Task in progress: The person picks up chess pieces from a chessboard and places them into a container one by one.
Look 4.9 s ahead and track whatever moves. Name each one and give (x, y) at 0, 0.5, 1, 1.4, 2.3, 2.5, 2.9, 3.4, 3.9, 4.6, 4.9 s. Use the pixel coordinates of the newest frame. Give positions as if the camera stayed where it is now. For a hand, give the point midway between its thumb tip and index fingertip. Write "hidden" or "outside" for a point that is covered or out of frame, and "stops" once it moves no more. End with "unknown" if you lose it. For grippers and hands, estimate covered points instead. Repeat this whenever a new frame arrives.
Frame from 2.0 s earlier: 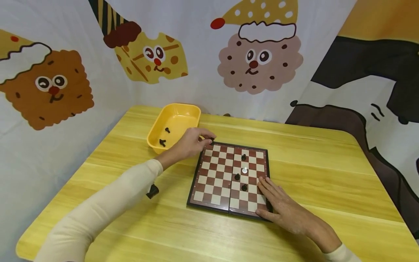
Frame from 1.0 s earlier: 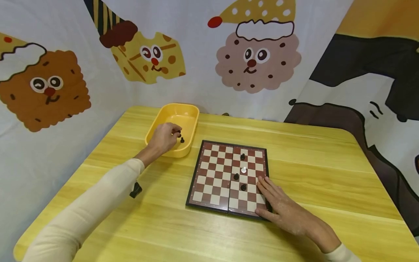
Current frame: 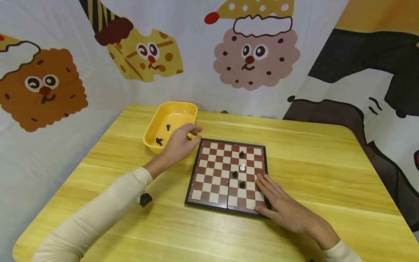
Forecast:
black chess piece: (235, 175) (235, 175) (235, 175) (232, 168) (208, 143) (201, 137) (184, 130) (178, 140) (184, 134) stops
left hand: (204, 135) (236, 169) (239, 176) (236, 168) (212, 142) (206, 136) (188, 127) (182, 132) (186, 131) (208, 141) (221, 152)

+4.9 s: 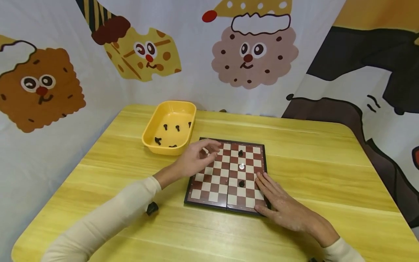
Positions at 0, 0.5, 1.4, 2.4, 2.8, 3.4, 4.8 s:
black chess piece: (242, 183) (242, 183) (241, 183) (222, 153) (201, 135) (182, 131) (184, 128)
left hand: (220, 151) (238, 169) (247, 184) (225, 154) (204, 133) (184, 128) (210, 141)

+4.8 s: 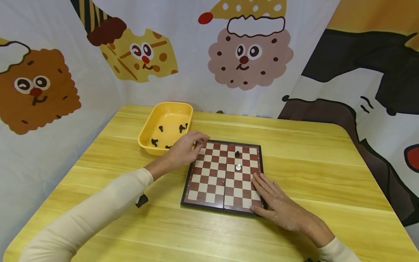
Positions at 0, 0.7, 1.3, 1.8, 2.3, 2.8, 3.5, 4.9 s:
white chess piece: (238, 167) (238, 167) (240, 165) (233, 149) (220, 144) (196, 138) (175, 137) hidden
left hand: (207, 142) (239, 165) (243, 163) (234, 148) (222, 143) (198, 135) (177, 135) (237, 152)

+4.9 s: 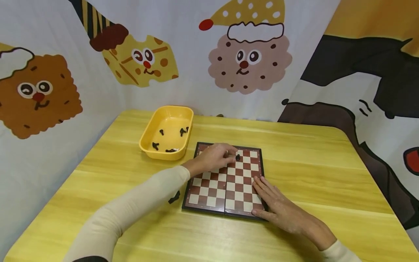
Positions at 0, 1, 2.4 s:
black chess piece: (238, 157) (237, 154) (182, 134)
left hand: (237, 155) (240, 153) (186, 130)

